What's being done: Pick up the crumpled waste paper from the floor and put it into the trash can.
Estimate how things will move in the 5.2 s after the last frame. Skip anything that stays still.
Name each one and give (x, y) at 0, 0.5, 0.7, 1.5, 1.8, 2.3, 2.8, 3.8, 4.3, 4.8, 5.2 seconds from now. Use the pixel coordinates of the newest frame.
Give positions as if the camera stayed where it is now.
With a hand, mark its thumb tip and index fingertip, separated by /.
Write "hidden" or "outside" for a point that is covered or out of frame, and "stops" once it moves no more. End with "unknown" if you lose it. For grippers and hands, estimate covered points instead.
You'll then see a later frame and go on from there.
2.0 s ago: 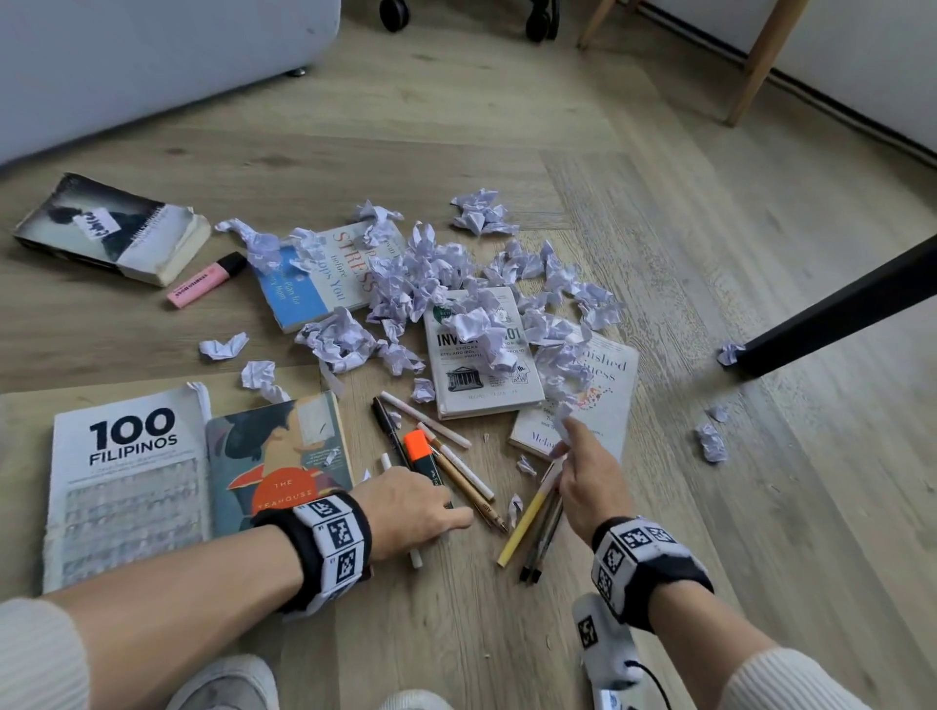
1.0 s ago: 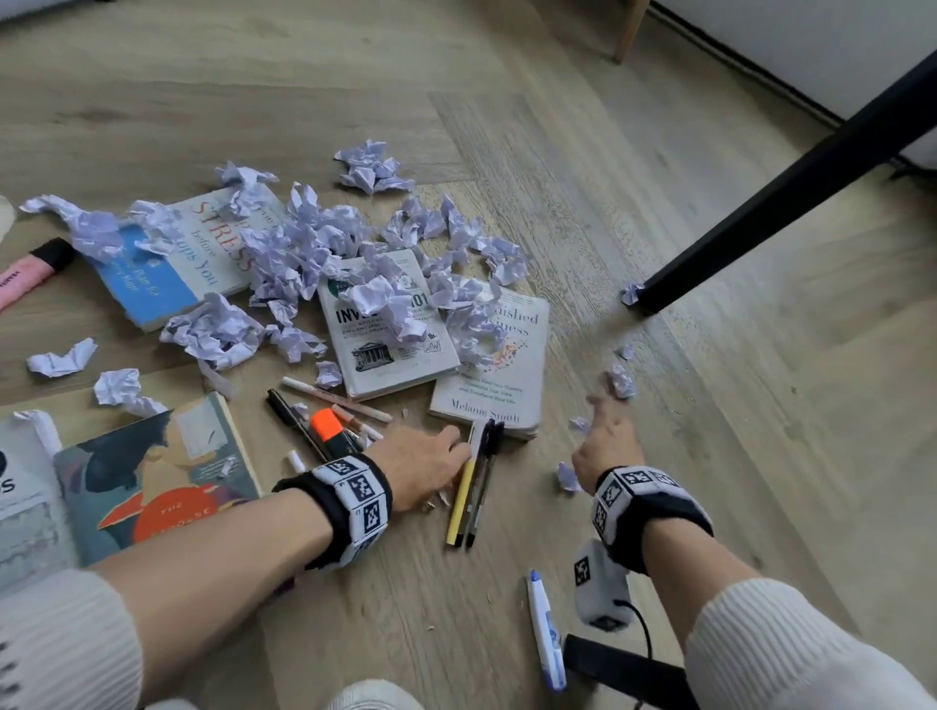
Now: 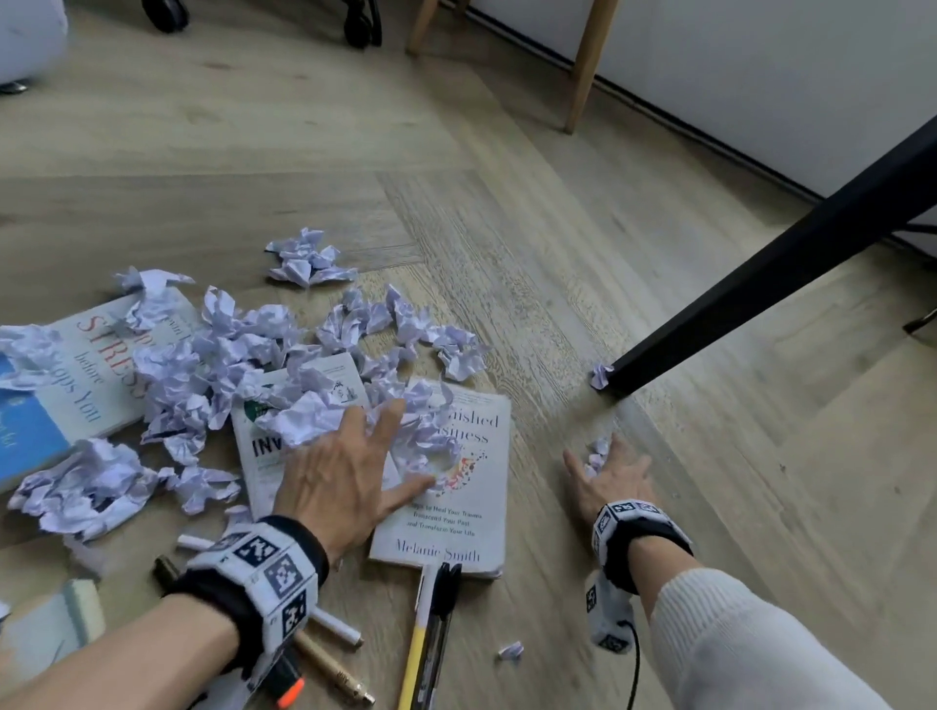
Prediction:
small crumpled paper scraps: (599, 455) hidden hidden hidden hidden hidden hidden (41, 453) hidden hidden hidden
crumpled paper bunch: (85, 487) (85, 487) (85, 487) (85, 487) (85, 487) (85, 487) (123, 470) outside hidden hidden hidden
left hand: (428, 478)/(394, 416) (402, 440)/(388, 447) (399, 439)/(382, 445) (325, 520)/(285, 538) (218, 552)/(209, 554) (188, 545)/(179, 570) (60, 522)/(61, 510) outside unknown
right hand: (566, 450)/(606, 447) (595, 384)/(601, 351) (593, 394)/(596, 382) (478, 640)/(514, 640) (466, 648)/(469, 624) (461, 707)/(475, 688) (356, 491)/(364, 461) (51, 471)/(49, 425) unknown

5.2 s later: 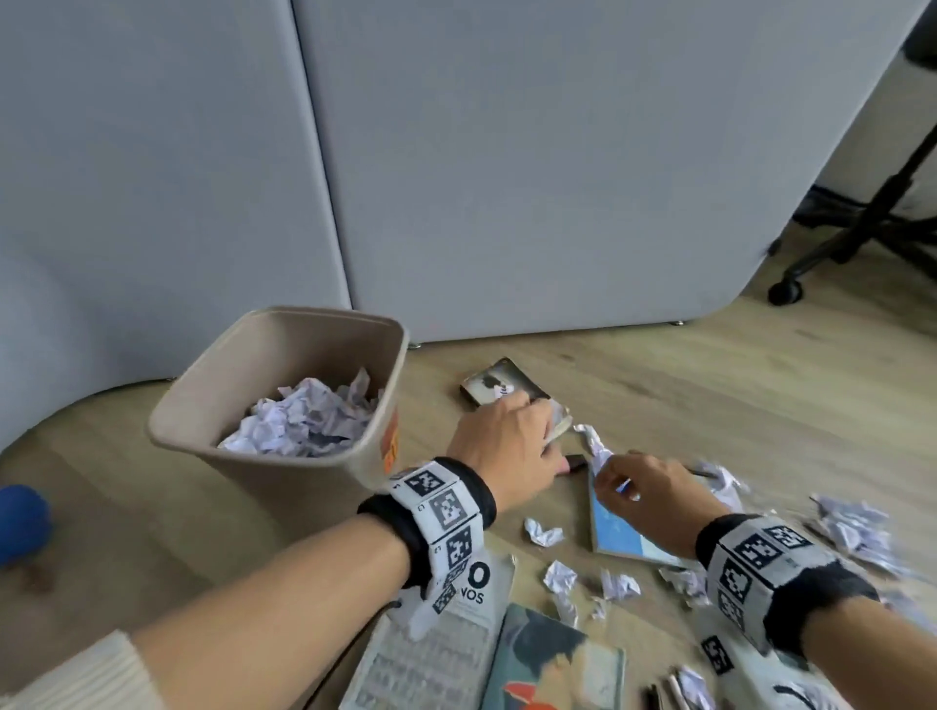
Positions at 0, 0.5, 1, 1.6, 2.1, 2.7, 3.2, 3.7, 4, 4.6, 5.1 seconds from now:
crumpled paper bunch: (562, 583) (562, 583) (643, 589) (616, 550) (353, 304) hidden hidden hidden hidden hidden hidden
crumpled paper bunch: (773, 578) (773, 578) (749, 559) (759, 551) (426, 267) hidden hidden hidden hidden hidden hidden
left hand: (562, 437)/(546, 433) (594, 633)/(593, 519) (595, 563)/(623, 571) (592, 523)/(608, 527) (315, 301)/(337, 301) (317, 353)/(334, 336) (643, 569)/(634, 567) (709, 707)/(689, 637) (694, 667)/(696, 654) outside/(679, 699) (674, 707)/outside
right hand: (602, 487)/(598, 491) (685, 630)/(708, 559) (708, 591)/(723, 556) (733, 520)/(744, 517) (408, 234)/(426, 238) (446, 366)/(435, 364) outside outside outside outside (767, 684)/(780, 675)

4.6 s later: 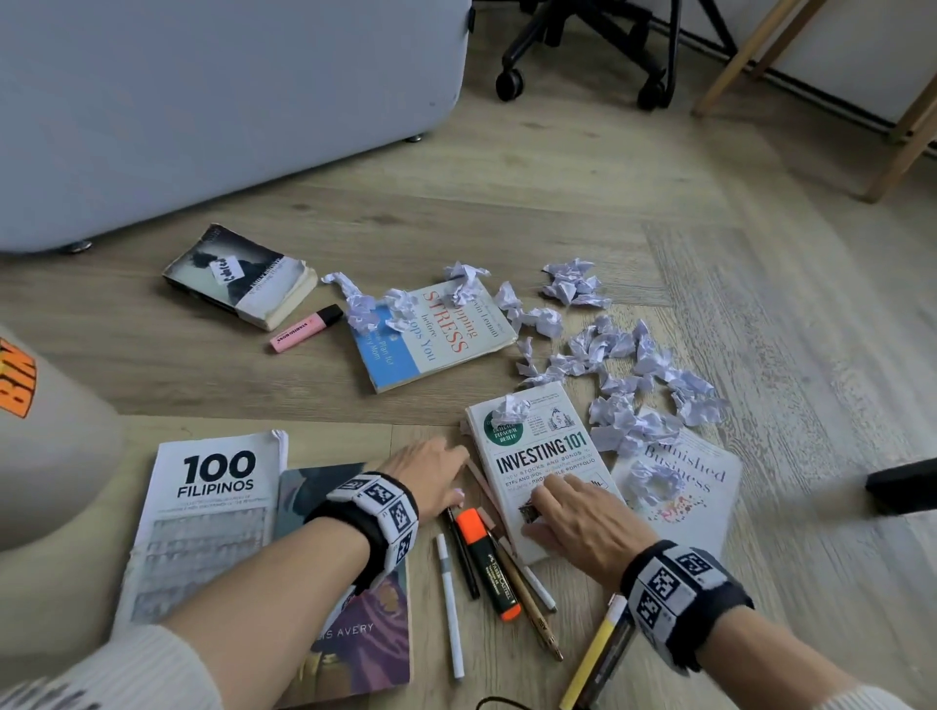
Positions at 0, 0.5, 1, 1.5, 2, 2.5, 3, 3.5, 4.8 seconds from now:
white Investing 101 book: (539, 466) (539, 466) (536, 469) (594, 389) (572, 397) (562, 400) (494, 430) (440, 413) (440, 413)
crumpled paper bunch: (632, 422) (632, 422) (632, 422) (632, 422) (632, 422) (632, 422) (632, 422) (632, 422) (648, 359)
left hand: (465, 490)/(450, 468) (446, 476)/(464, 470) (467, 461)/(453, 457) (481, 430)/(464, 409) (472, 422)/(472, 418) (476, 424)/(481, 419) (493, 407)/(483, 408) (516, 458)/(507, 466) (567, 347)/(559, 340)
right hand: (522, 519)/(545, 516) (504, 423)/(515, 412) (546, 452)/(594, 464) (613, 362)/(611, 384) (590, 366)/(594, 396) (571, 365)/(602, 408) (555, 533)/(562, 505) (555, 505)/(561, 504) (628, 378)/(642, 380)

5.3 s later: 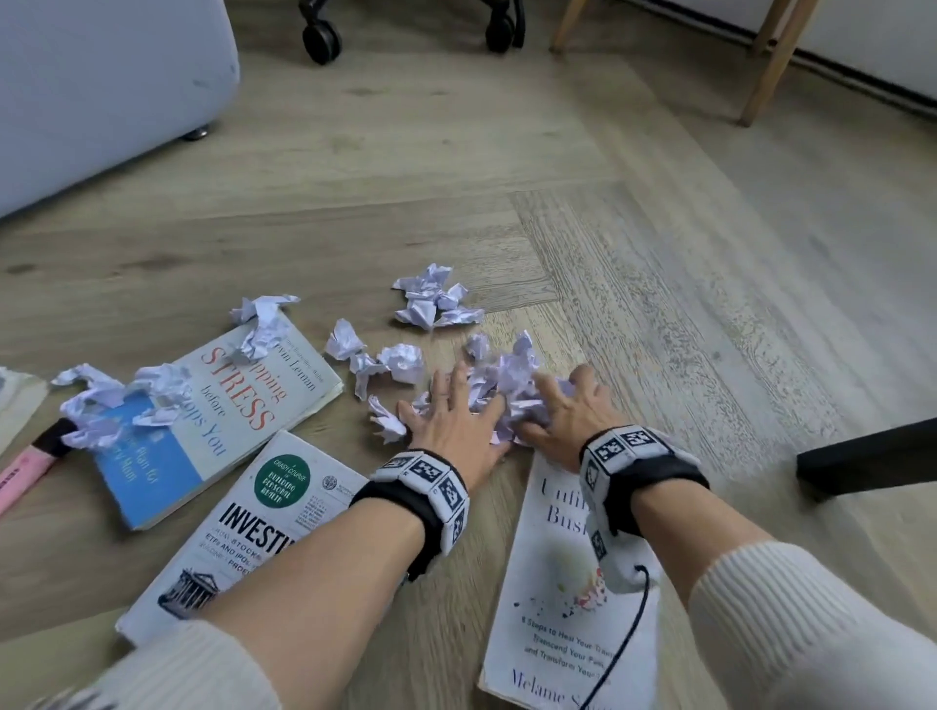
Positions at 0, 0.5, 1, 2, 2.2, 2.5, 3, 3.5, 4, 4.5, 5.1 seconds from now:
crumpled paper bunch: (461, 395) (430, 409) outside hidden hidden hidden hidden hidden hidden hidden hidden
crumpled paper bunch: (527, 403) (470, 392) (124, 402) hidden hidden hidden hidden hidden hidden hidden hidden
crumpled paper bunch: (126, 407) (126, 407) (126, 407) (126, 407) (126, 407) (126, 407) (126, 407) (126, 407) (92, 403) (206, 388) (252, 398)
left hand: (507, 435)/(498, 392) (442, 430)/(445, 420) outside unknown
right hand: (511, 424)/(531, 386) (481, 421)/(484, 391) (95, 465)/(92, 418) unknown

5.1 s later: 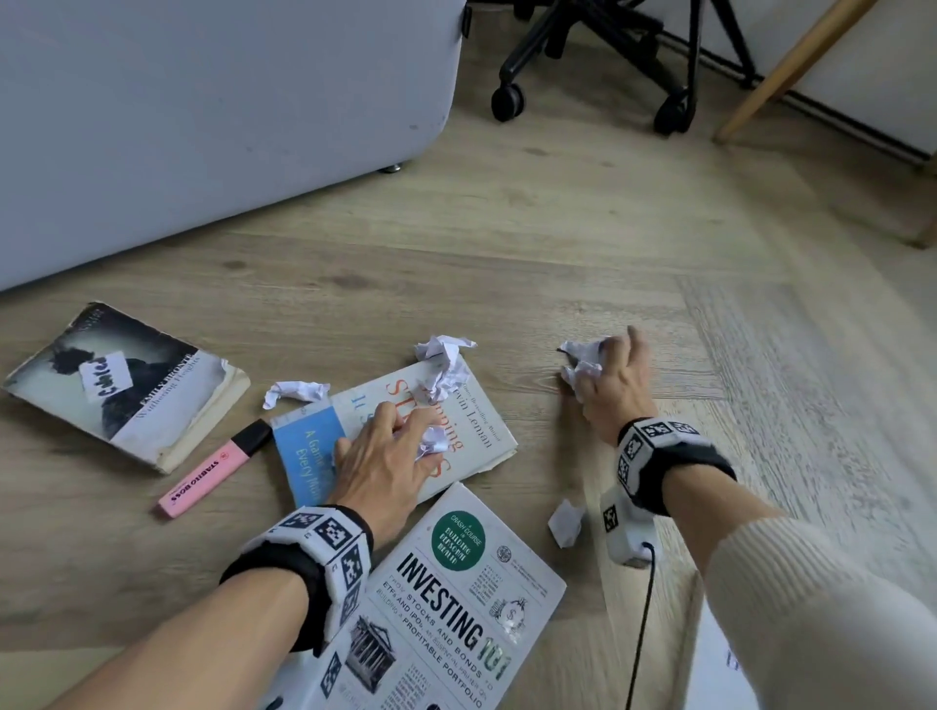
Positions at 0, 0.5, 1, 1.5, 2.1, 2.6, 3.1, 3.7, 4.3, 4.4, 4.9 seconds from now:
crumpled paper bunch: (430, 439) (436, 453) (573, 499) (579, 485) (595, 478) hidden hidden hidden hidden hidden hidden
crumpled paper bunch: (589, 363) (570, 429) (630, 477) (631, 520) (700, 547) (700, 539) (274, 445) hidden hidden hidden hidden
left hand: (439, 445)/(439, 417) (466, 448)/(438, 462) (601, 529)/(588, 453) (592, 513)/(578, 512) (588, 493)/(609, 447) (563, 464)/(561, 469) outside unknown
right hand: (569, 359)/(591, 370) (563, 429)/(572, 418) (626, 465)/(641, 450) (643, 506)/(643, 521) (705, 522)/(700, 554) (701, 520)/(690, 555) (243, 391)/(222, 510) unknown

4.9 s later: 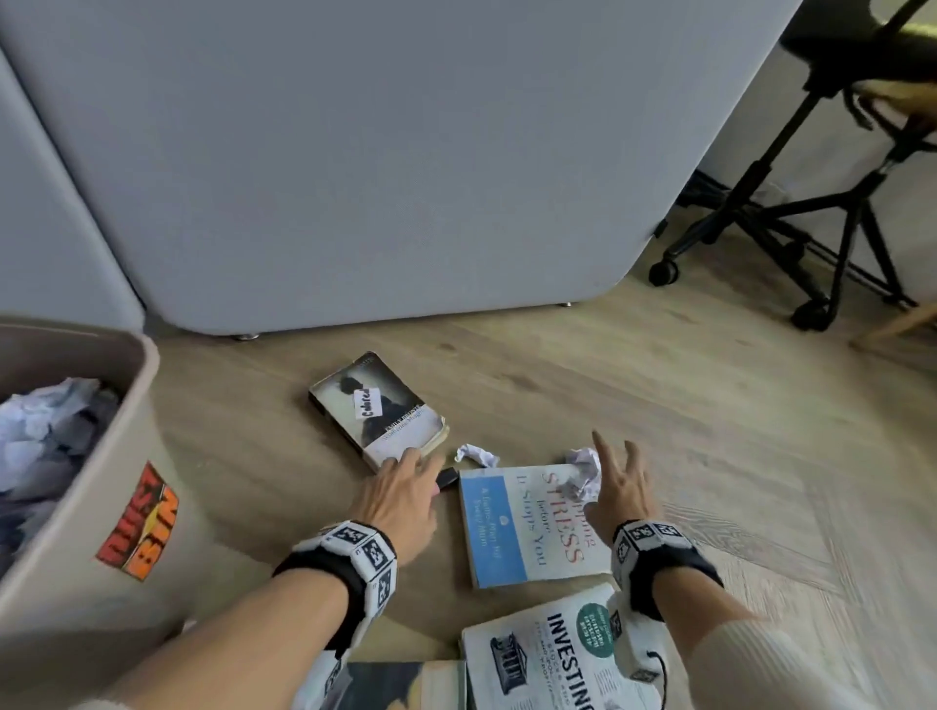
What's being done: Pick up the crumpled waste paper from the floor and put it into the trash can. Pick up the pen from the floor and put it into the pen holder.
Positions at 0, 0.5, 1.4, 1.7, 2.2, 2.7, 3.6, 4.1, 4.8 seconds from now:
beige trash can: (88, 490) (88, 490) (88, 490) (88, 490) (88, 490) (88, 490) (155, 396) (167, 377) (167, 377)
twisted paper scrap: (476, 455) (489, 460) (454, 441) (439, 433) outside hidden hidden hidden hidden
crumpled paper piece: (584, 473) (598, 475) (614, 460) (483, 410) (100, 319) outside hidden hidden hidden
left hand: (433, 504)/(442, 463) (469, 479)/(503, 451) (437, 467)/(459, 470) (428, 470)/(437, 466) outside outside outside outside outside
right hand: (577, 494)/(596, 433) (617, 488)/(612, 494) (617, 455)/(620, 462) (489, 403)/(493, 414) (20, 286)/(85, 302) outside outside outside outside

